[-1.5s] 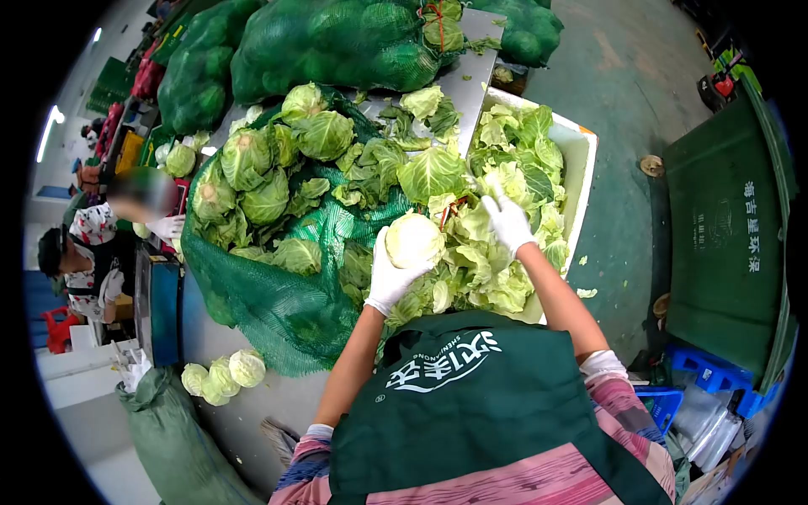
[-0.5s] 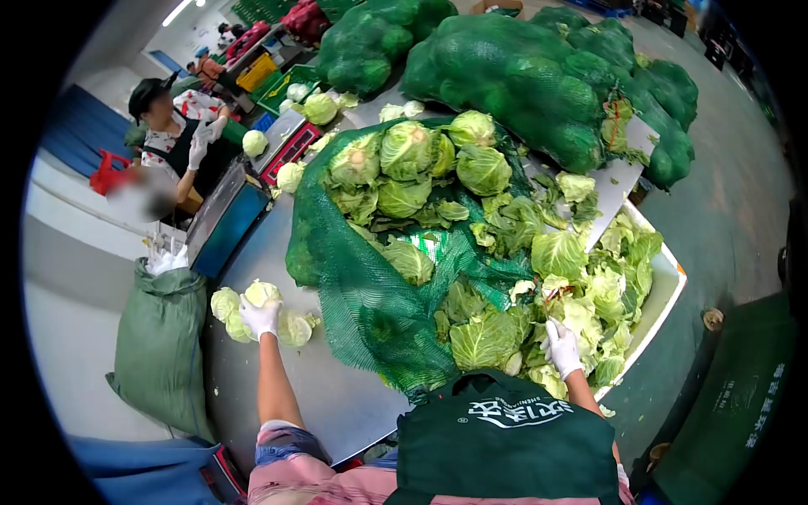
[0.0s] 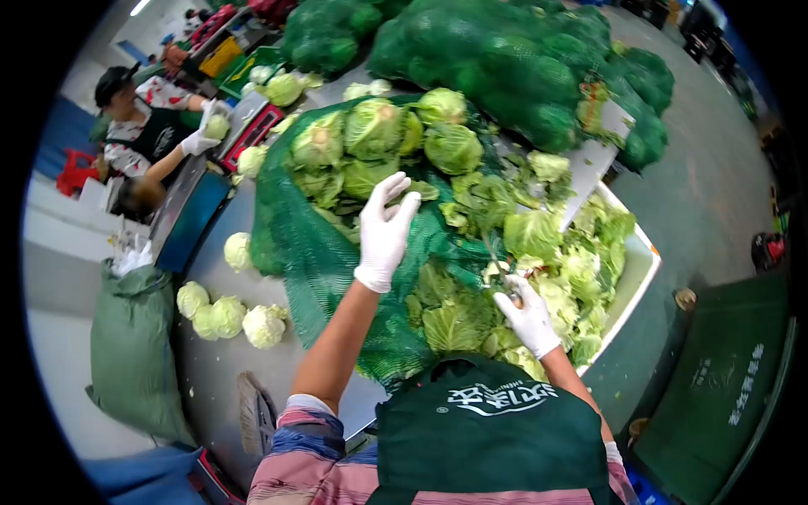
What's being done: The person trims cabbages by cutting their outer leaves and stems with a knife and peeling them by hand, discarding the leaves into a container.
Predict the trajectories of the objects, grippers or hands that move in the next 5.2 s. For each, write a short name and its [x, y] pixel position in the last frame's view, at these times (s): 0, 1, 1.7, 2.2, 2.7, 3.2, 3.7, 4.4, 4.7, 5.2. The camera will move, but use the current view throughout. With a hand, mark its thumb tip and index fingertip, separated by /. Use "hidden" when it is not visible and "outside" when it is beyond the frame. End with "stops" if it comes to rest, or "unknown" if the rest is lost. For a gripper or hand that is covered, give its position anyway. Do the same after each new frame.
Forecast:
knife with wooden handle: [501, 274] [508, 316] [514, 319] [515, 321] [518, 331] [528, 309] [509, 309] [509, 322] [542, 276] [508, 248]
left hand: [416, 200]/[403, 176] [489, 273]/[499, 237] [492, 272]/[504, 234] [493, 271]/[504, 233] [501, 270]/[512, 233] [476, 261]/[488, 229] [486, 263]/[493, 229] [489, 265]/[495, 234] [525, 274]/[527, 268] [514, 265]/[515, 254]
right hand: [500, 297]/[505, 285] [514, 341]/[509, 343] [518, 333]/[502, 347] [518, 332]/[504, 349] [523, 335]/[506, 363] [535, 317]/[512, 340] [511, 320]/[500, 338] [516, 323]/[493, 346] [536, 285]/[553, 254] [529, 294]/[541, 264]

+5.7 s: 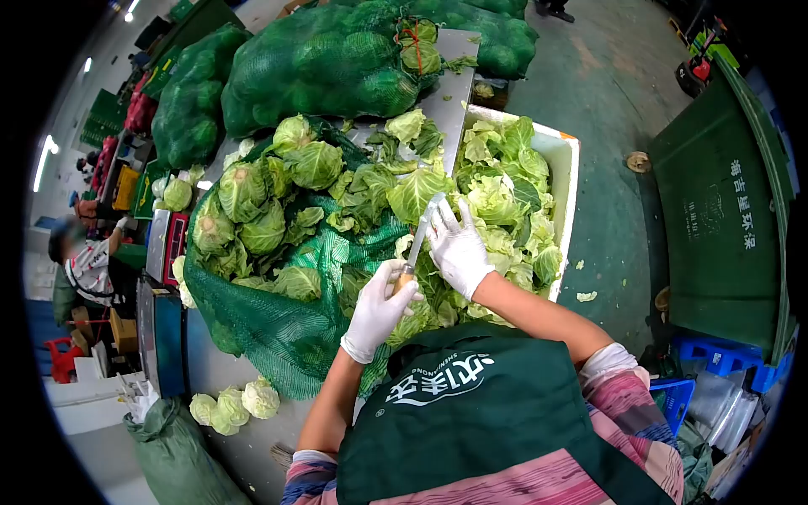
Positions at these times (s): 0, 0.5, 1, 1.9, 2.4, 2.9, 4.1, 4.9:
knife with wooden handle: [413, 258] [409, 273] [394, 271] [397, 290] [397, 306] [370, 297] hidden [465, 258]
green cabbage: [297, 284] [297, 284] [297, 284] [297, 284] [297, 284] [297, 284] hidden [250, 291]
left hand: [415, 281]/[411, 269] [405, 298]/[398, 276] [388, 297]/[389, 281] [387, 308]/[390, 298] [382, 321]/[396, 315] [368, 295]/[382, 277] [232, 287]/[223, 278] [270, 292]/[240, 285]
right hand: [438, 244]/[427, 213] [448, 236]/[440, 209] [444, 243]/[434, 216] [436, 249]/[431, 218] [436, 240]/[425, 213] [433, 246]/[431, 220] [464, 259]/[455, 262] [459, 273]/[454, 270]

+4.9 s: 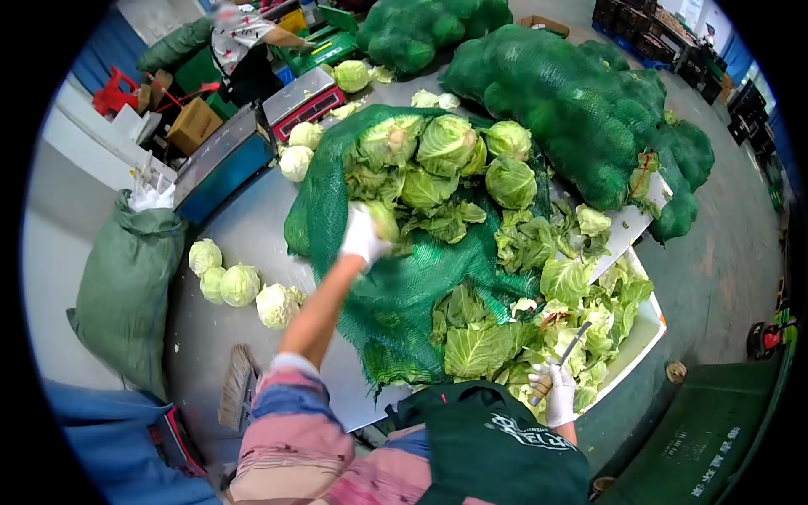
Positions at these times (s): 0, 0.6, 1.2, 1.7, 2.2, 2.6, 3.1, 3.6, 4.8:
knife with wooden handle: [564, 357] [565, 329] [579, 309] [567, 328] [555, 348] [547, 342] [540, 331] hidden hidden
green cabbage: [376, 225] [526, 282] [545, 312] [529, 323] [534, 320] [533, 319] [533, 329] [505, 336] [504, 338]
left hand: [396, 243]/[372, 211] [520, 309]/[500, 263] [538, 338]/[534, 294] [521, 352]/[527, 293] [531, 348]/[527, 291] [531, 344]/[525, 288] [531, 354]/[529, 298] [496, 334]/[481, 312] [494, 353]/[497, 308]
right hand: [553, 364]/[547, 358] [553, 341]/[553, 337] [559, 326]/[568, 322] [564, 331]/[571, 329] [550, 361]/[557, 357] [541, 357]/[545, 356] [539, 350]/[548, 335] [523, 363]/[545, 333] [561, 318]/[563, 306]

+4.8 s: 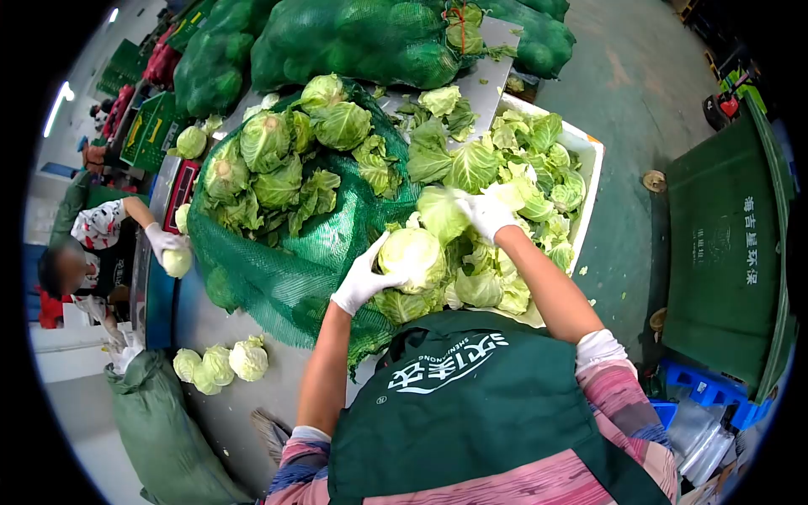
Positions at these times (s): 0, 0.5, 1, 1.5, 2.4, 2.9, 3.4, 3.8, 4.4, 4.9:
knife with wooden handle: hidden hidden hidden [408, 235] [462, 194] [432, 227] [450, 207] [405, 219] hidden hidden
green cabbage: [412, 259] [406, 244] [402, 250] [402, 251] [402, 254] [408, 240] [417, 234] [402, 228] [411, 232] [404, 235]
left hand: [404, 280]/[389, 237] [413, 250]/[383, 246] [395, 265]/[382, 250] unknown
right hand: [460, 204]/[460, 192] [427, 250]/[436, 224] [474, 213]/[477, 212] [418, 245]/[413, 213] [473, 197]/[479, 187] [422, 239]/[436, 230] [443, 217]/[446, 195] [416, 228]/[422, 203] [424, 230]/[432, 187] [458, 213]/[474, 206]

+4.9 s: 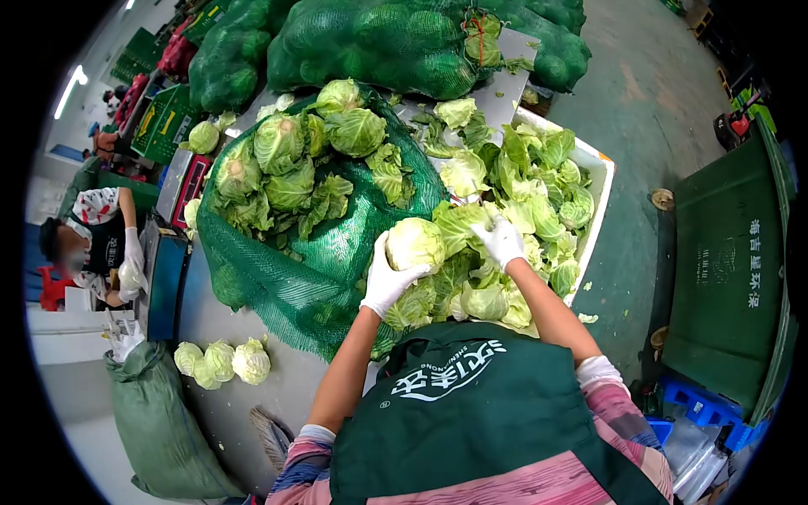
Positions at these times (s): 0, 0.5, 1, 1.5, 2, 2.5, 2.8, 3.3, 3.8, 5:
knife with wooden handle: hidden [466, 216] [467, 215] [500, 205] [466, 214] [466, 211] [467, 231] [482, 220] hidden [486, 205]
green cabbage: [414, 246] [407, 250] [402, 238] [373, 227] [414, 245] [426, 217] [430, 219] [404, 231] [411, 248] [405, 254]
left hand: [427, 268]/[388, 231] [413, 274]/[384, 231] [397, 246]/[372, 220] [369, 225]/[358, 216] [389, 231]/[406, 219] [376, 221]/[404, 211] [381, 226]/[372, 209] [378, 229]/[394, 216] [377, 238]/[414, 231] [389, 245]/[395, 242]
right hand: [469, 227]/[484, 220] [454, 228]/[463, 220] [442, 239]/[451, 236] [477, 222]/[489, 204] [448, 223]/[447, 220] [448, 225]/[455, 198] [472, 208]/[449, 233] [461, 222]/[460, 224] [434, 248]/[432, 219] [471, 223]/[477, 212]

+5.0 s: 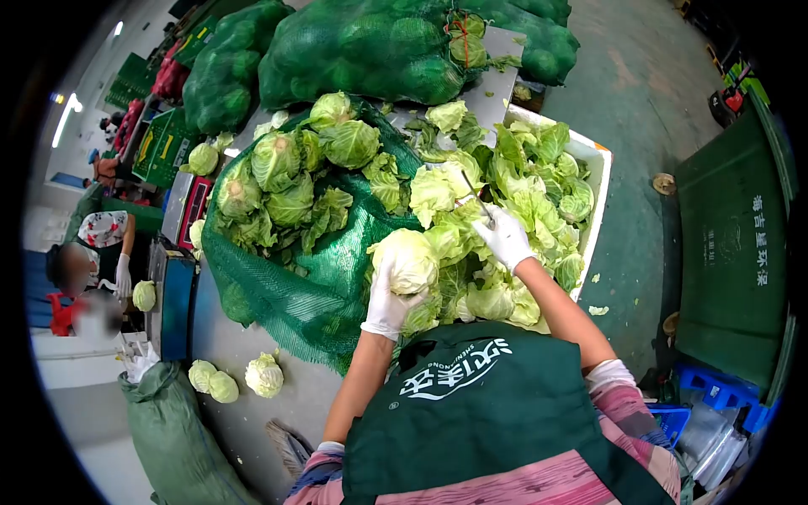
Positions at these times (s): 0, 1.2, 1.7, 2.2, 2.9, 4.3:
knife with wooden handle: [482, 206] [493, 193] [471, 211] [445, 231] [497, 211] [476, 191]
green cabbage: [405, 261] [428, 255] [416, 246] [430, 245] [436, 268] [371, 284]
left hand: [388, 254]/[395, 250] [439, 280]/[403, 248] [404, 269]/[385, 248] [447, 263]/[405, 230] [448, 295]/[408, 253] [337, 293]/[361, 262]
right hand: [469, 225]/[475, 214] [490, 204]/[491, 200] [433, 242]/[442, 230] [452, 241]/[454, 214] [485, 217]/[487, 211] [467, 221]/[474, 200]

